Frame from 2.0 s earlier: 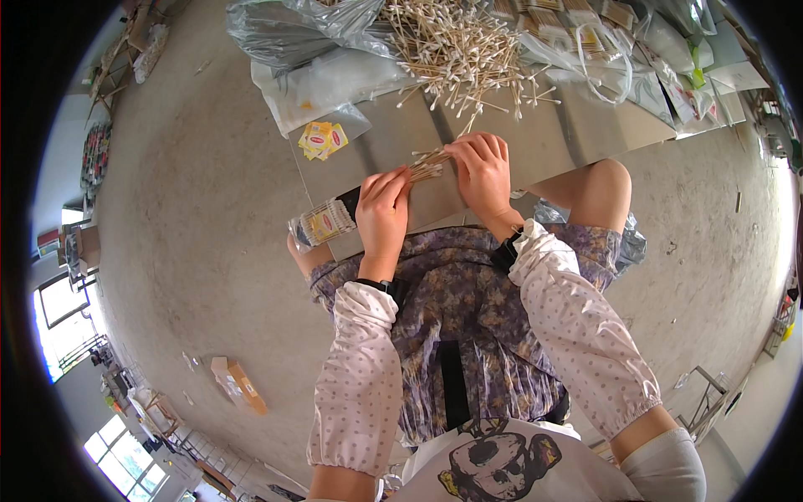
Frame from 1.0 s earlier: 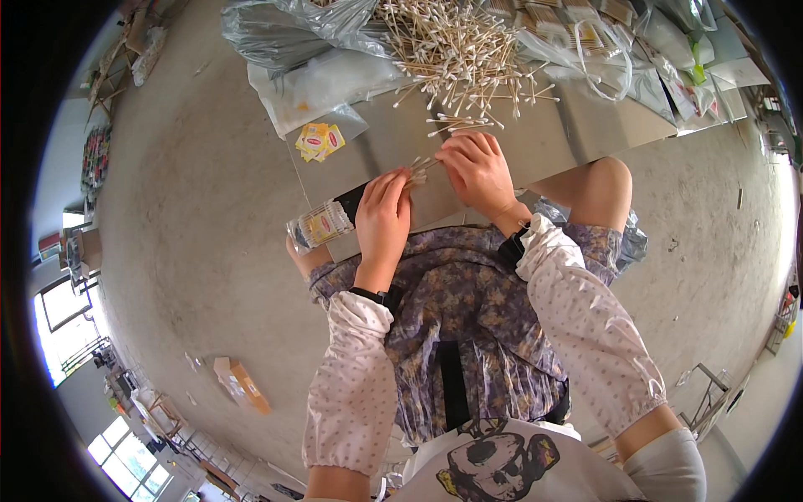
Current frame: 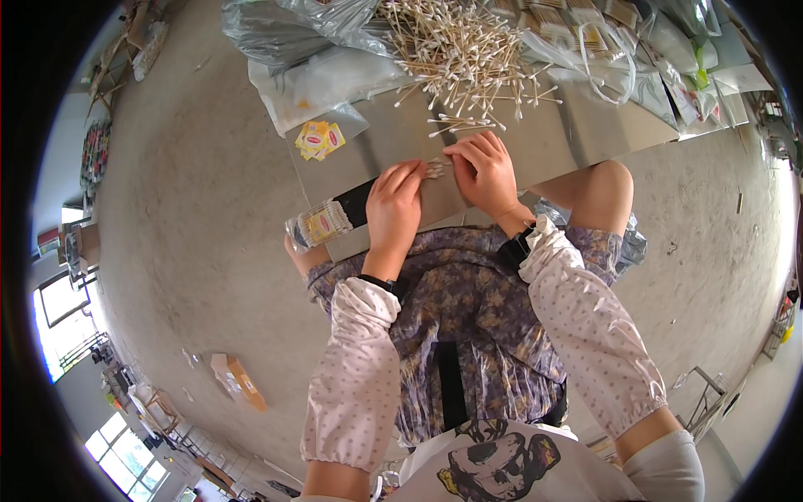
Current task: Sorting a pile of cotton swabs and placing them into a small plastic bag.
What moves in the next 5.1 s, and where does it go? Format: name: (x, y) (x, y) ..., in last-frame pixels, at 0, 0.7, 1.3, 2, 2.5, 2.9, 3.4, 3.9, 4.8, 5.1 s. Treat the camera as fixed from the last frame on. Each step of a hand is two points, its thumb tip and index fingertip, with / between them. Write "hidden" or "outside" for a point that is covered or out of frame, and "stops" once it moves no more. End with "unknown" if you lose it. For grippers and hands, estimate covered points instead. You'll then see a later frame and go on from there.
bunch of cotton swabs: (420, 172) (407, 183) (407, 174) (405, 169) (402, 148) (403, 162) stops
left hand: (415, 181)/(423, 164) (453, 196)/(406, 158) (457, 190)/(406, 154) (434, 186)/(392, 140) (445, 166)/(393, 126) (437, 182)/(400, 140) (446, 186)/(396, 146) unknown
right hand: (456, 158)/(449, 154) (453, 155)/(448, 131) stops

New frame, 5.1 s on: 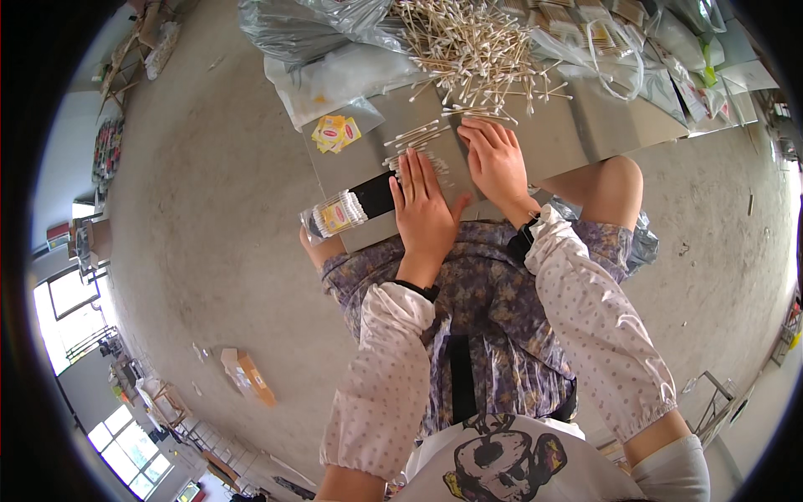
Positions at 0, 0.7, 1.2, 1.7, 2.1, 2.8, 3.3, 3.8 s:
left hand: (469, 192)/(418, 154) (452, 176)/(407, 133) (474, 200)/(420, 159) unknown

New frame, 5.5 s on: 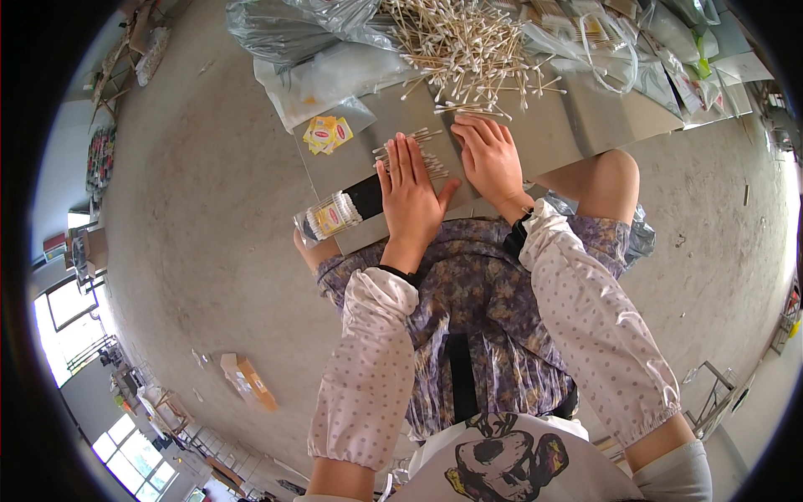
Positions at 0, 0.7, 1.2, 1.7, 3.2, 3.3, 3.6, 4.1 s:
left hand: (459, 179)/(406, 138) (368, 155)/(343, 141) (343, 153)/(348, 132) unknown

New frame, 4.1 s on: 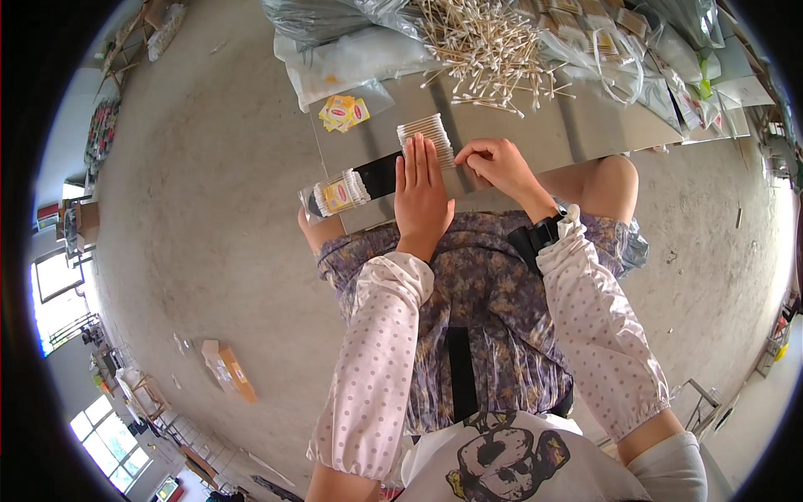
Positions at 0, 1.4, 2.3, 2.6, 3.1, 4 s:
right hand: (469, 158)/(460, 163) (470, 156)/(457, 159) (470, 153)/(456, 154) (470, 155)/(453, 149) (469, 156)/(455, 151) (469, 155)/(453, 138)

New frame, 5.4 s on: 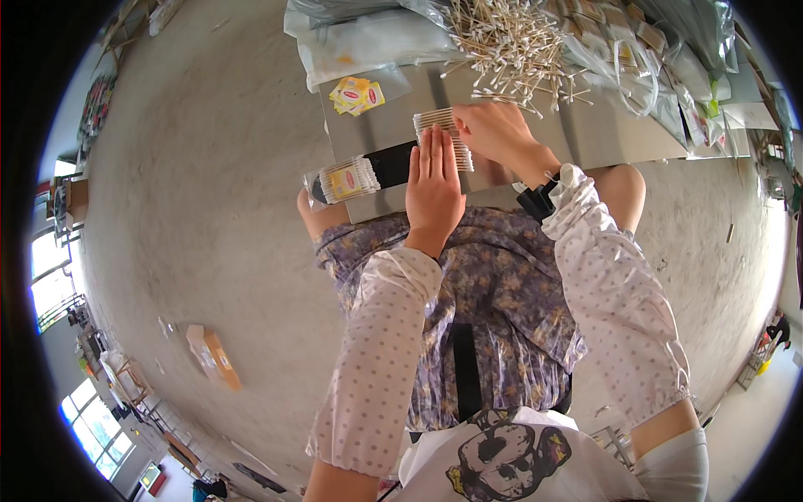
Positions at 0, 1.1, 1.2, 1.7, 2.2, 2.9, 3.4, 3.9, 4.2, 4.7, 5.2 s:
bunch of cotton swabs: (443, 147) (443, 152) (443, 153) (448, 163) (445, 157) (412, 159) (405, 162) (397, 163) (402, 166) (390, 170) (377, 175)
small plastic bag with yellow label: (343, 181) (343, 181) (343, 181) (343, 181) (343, 181) (343, 181) (343, 181) (343, 181) (343, 181) (357, 189) (355, 187)
small bunch of cotton swabs: (434, 119) (432, 117) (432, 117) (434, 123) (478, 96) stops
left hand: (456, 189)/(445, 132) (452, 190)/(443, 132) (450, 189)/(441, 132) (456, 195)/(449, 140) (416, 182)/(374, 141) (410, 185)/(406, 178) (370, 163)/(371, 147) (364, 149)/(371, 127) (336, 159)/(332, 140) (326, 159)/(332, 178) (327, 152)/(338, 168)
right hand: (464, 127)/(464, 126) (667, 264)/(667, 263) (664, 230)/(663, 227) (449, 126)/(447, 123) (474, 108)/(473, 92) (420, 126)/(406, 96) (408, 133)/(392, 102) (397, 136)/(387, 104) (399, 137)/(388, 106) unknown

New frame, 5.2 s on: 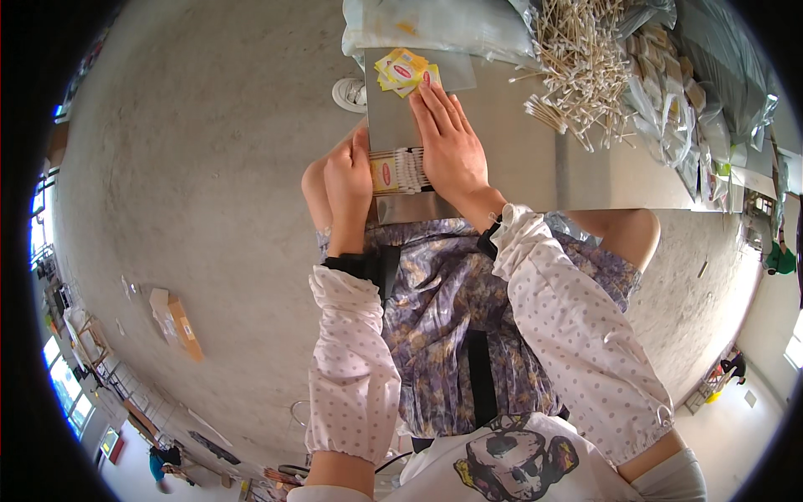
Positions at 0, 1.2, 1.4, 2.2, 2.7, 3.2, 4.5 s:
bunch of cotton swabs: (418, 168) (392, 168) (387, 168) hidden hidden hidden hidden
small plastic bag with yellow label: (383, 173) (372, 186) (378, 169) (407, 204) (514, 179) (507, 181) (515, 194)
left hand: (363, 128)/(365, 147) (389, 193)/(384, 147) (392, 183)/(382, 147) (423, 206)/(411, 196) (518, 182)/(518, 171) (511, 177)/(510, 172) (509, 208)/(516, 181)
right hand: (426, 130)/(417, 93) (388, 145)/(399, 114) (429, 147)/(428, 121) (501, 245)/(490, 208) (537, 175)/(514, 163) (527, 176)/(507, 164) (549, 174)/(507, 173)

